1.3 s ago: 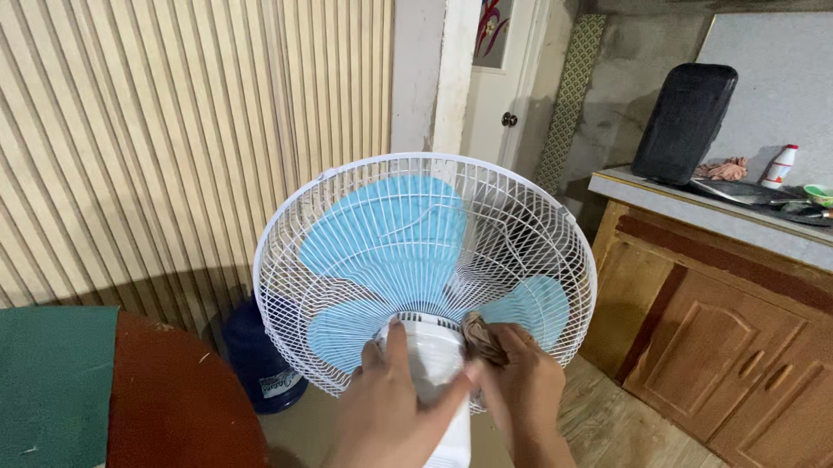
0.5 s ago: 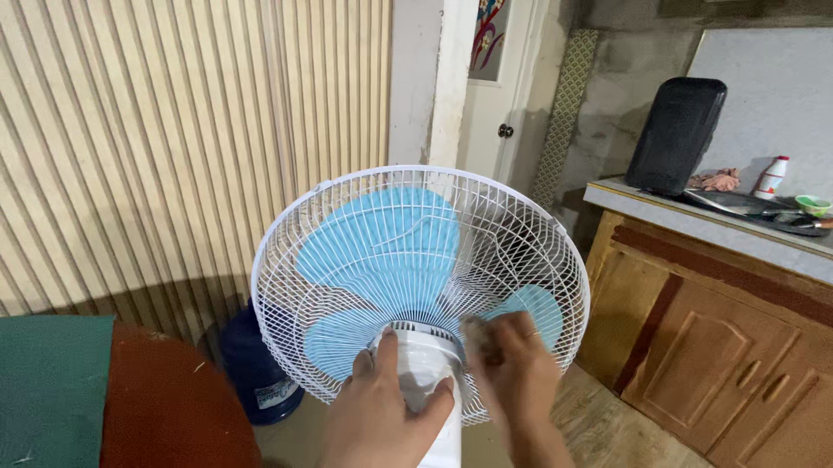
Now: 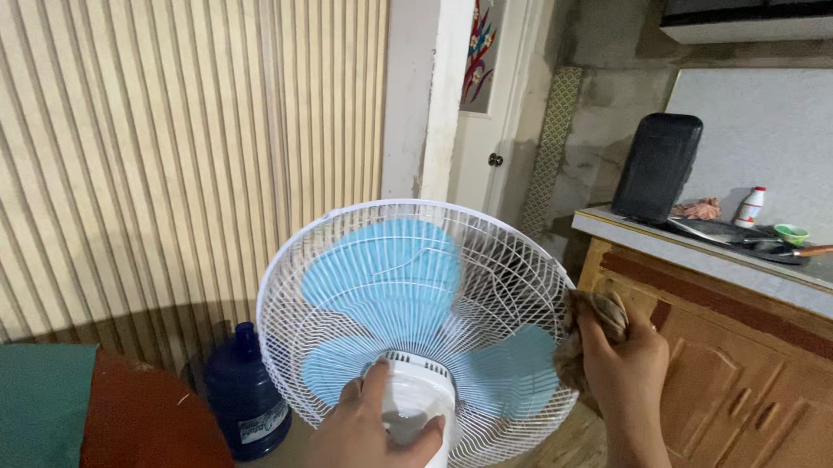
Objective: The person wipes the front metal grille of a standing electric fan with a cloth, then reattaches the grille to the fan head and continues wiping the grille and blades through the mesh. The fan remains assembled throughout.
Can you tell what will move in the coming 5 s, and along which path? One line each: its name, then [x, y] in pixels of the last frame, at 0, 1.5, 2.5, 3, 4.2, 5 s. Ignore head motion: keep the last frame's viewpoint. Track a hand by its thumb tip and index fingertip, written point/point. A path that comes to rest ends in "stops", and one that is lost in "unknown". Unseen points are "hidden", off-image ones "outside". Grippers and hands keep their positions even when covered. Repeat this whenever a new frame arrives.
brown cleaning cloth: [588, 328] [493, 365] [547, 347] [539, 345] [445, 391] [536, 348]
white electric fan with blue blades: [418, 333] [412, 332] [408, 333] stops
left hand: [431, 427]/[378, 356] [416, 421]/[367, 358] [405, 422]/[361, 362] [415, 418]/[362, 362] stops
right hand: [588, 309]/[598, 302] [484, 366]/[495, 352] [544, 343]/[552, 346] [532, 344]/[544, 349] [457, 406]/[457, 370] [530, 345]/[537, 341]

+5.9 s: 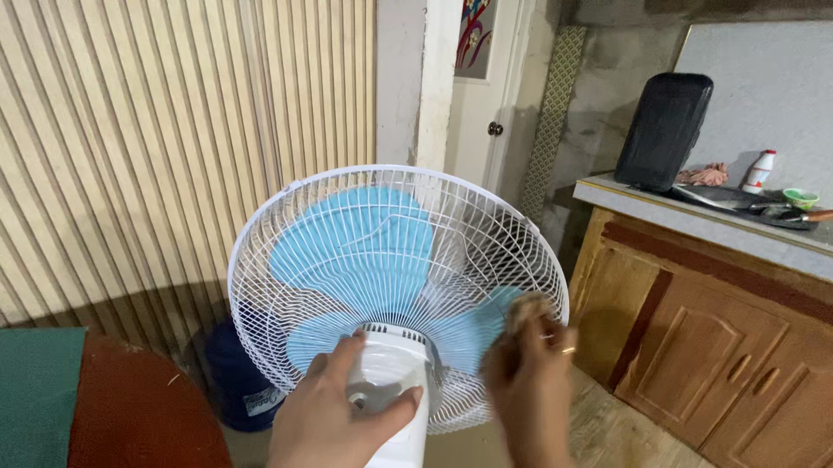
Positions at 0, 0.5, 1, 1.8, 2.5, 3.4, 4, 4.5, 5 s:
brown cleaning cloth: [521, 325] [500, 329] [547, 306] [522, 309] [553, 289] [468, 345] [463, 362] [505, 331] [540, 323]
right hand: [503, 350]/[529, 309] [486, 353]/[510, 314] [534, 320]/[553, 308] [509, 329]/[526, 293] [539, 314]/[562, 276] [458, 380]/[479, 321] [467, 388]/[469, 339] [524, 335]/[512, 340] [521, 342]/[544, 309]

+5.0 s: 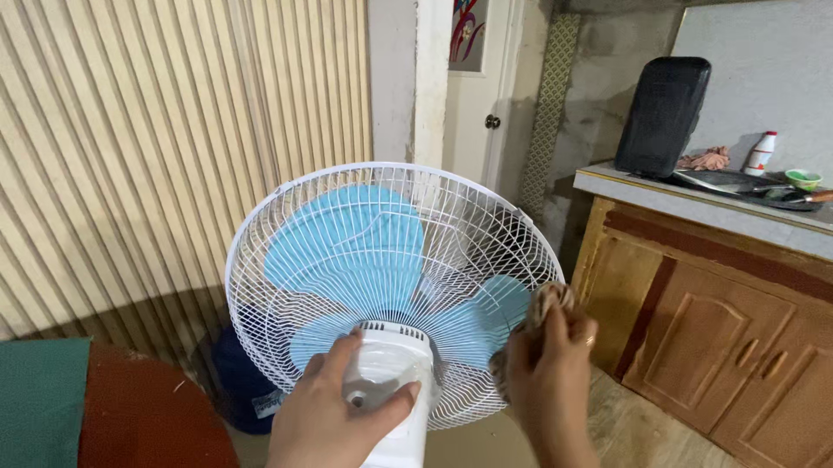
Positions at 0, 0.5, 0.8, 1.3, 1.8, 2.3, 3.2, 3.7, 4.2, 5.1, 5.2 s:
brown cleaning cloth: [540, 315] [507, 326] [469, 348] [448, 355] [567, 338] [548, 324] [504, 332] [550, 319] [548, 324] [514, 337] [517, 333]
right hand: [523, 334]/[544, 301] [493, 346]/[519, 307] [448, 384]/[475, 323] [447, 392]/[442, 340] [575, 341]/[584, 321] [547, 330]/[570, 299] [481, 358]/[523, 313] [552, 324]/[561, 296] [540, 335]/[564, 308] [496, 366]/[522, 354] [496, 360]/[534, 319]

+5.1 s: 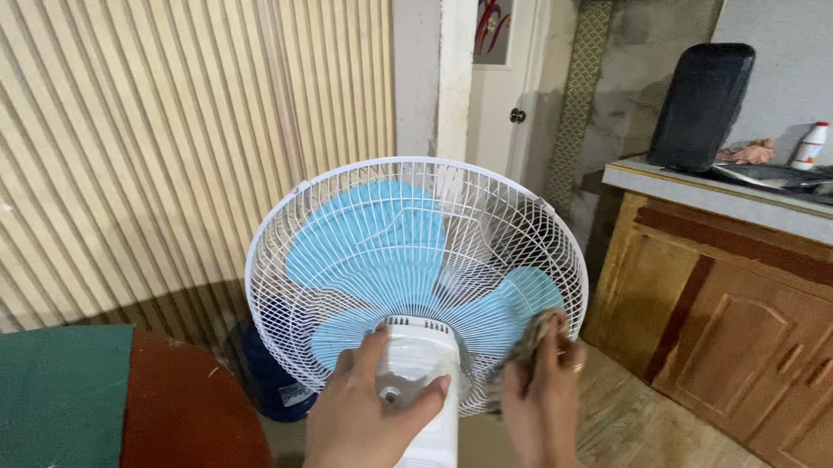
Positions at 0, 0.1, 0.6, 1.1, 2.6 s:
brown cleaning cloth: [539, 335] [543, 331] [493, 350] [521, 345] [573, 324]
right hand: [521, 363]/[546, 352] [522, 358]/[561, 318] [476, 391]/[504, 333] [500, 371]/[533, 330] [564, 341]/[575, 324]

